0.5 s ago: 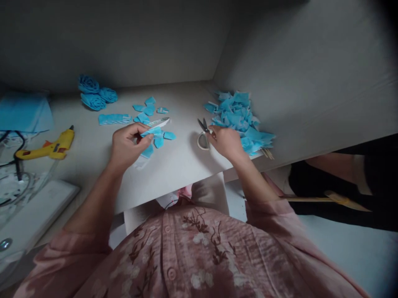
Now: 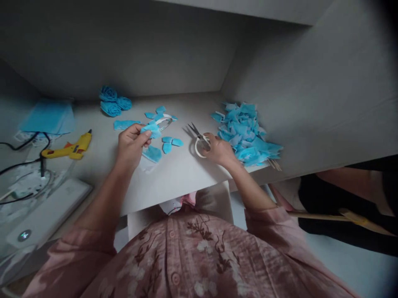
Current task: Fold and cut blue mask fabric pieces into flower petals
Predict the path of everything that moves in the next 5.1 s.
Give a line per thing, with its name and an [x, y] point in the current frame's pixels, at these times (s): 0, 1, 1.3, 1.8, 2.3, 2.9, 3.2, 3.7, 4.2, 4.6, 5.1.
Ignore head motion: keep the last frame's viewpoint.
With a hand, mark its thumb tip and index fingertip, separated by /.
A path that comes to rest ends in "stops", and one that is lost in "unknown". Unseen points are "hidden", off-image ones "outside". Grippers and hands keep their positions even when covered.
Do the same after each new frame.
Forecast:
white-handled scissors: [200, 139] [185, 147] [188, 146] [186, 147] [183, 146] [194, 144] [204, 134] [195, 135] [207, 127] [211, 129] [192, 149]
blue fabric piece with thin white tape roll: [154, 128] [157, 135] [156, 134] [156, 135] [158, 136] [158, 132] [160, 134] [171, 141] [165, 138] [157, 132] [158, 134]
left hand: [152, 132]/[146, 133] [159, 138]/[152, 141] [156, 138]/[149, 141] [157, 138]/[149, 142] [159, 139]/[151, 141] [157, 138]/[153, 139] [159, 140]/[155, 141] [169, 148]/[168, 151] [163, 143]/[160, 146] [158, 136]/[151, 138] [157, 139]/[152, 142]
right hand: [204, 149]/[205, 135] [194, 129]/[169, 142] [196, 129]/[174, 142] [191, 131]/[170, 147] [185, 145]/[167, 148] [201, 147]/[175, 147] [199, 141]/[190, 135] [188, 139]/[189, 127] [194, 132]/[197, 123] [217, 127]/[196, 131] [199, 133]/[178, 149]

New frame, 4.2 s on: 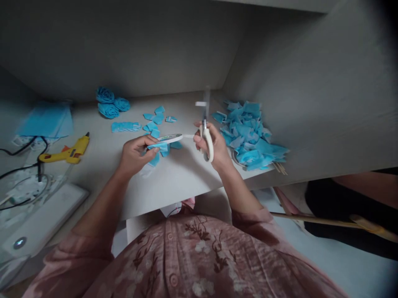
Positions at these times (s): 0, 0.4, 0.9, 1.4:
white-handled scissors: [206, 132] [209, 134] [189, 155] [189, 149]
blue fabric piece with thin white tape roll: [162, 143] [153, 137] [154, 139] [155, 142]
left hand: [159, 148]/[156, 151] [153, 141]/[146, 143] [153, 144]/[148, 147] [155, 147]/[149, 150]
right hand: [191, 137]/[195, 127] [216, 132]/[193, 135] [197, 137]/[174, 155] [199, 135]/[176, 150]

